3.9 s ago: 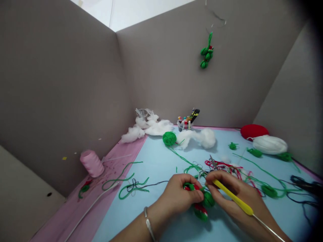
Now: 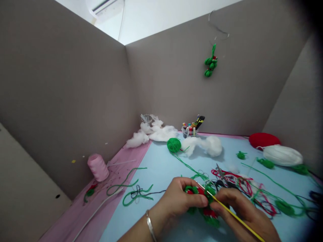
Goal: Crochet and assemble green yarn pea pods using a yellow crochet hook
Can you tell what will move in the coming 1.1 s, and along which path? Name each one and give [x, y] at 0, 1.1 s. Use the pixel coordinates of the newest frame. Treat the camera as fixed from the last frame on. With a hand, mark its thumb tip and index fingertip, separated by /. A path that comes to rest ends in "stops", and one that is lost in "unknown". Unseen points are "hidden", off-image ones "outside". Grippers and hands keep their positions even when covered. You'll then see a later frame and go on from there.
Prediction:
black yarn strand: [155, 193] [147, 195]
left hand: [217, 206]/[205, 194] [204, 193]/[202, 175]

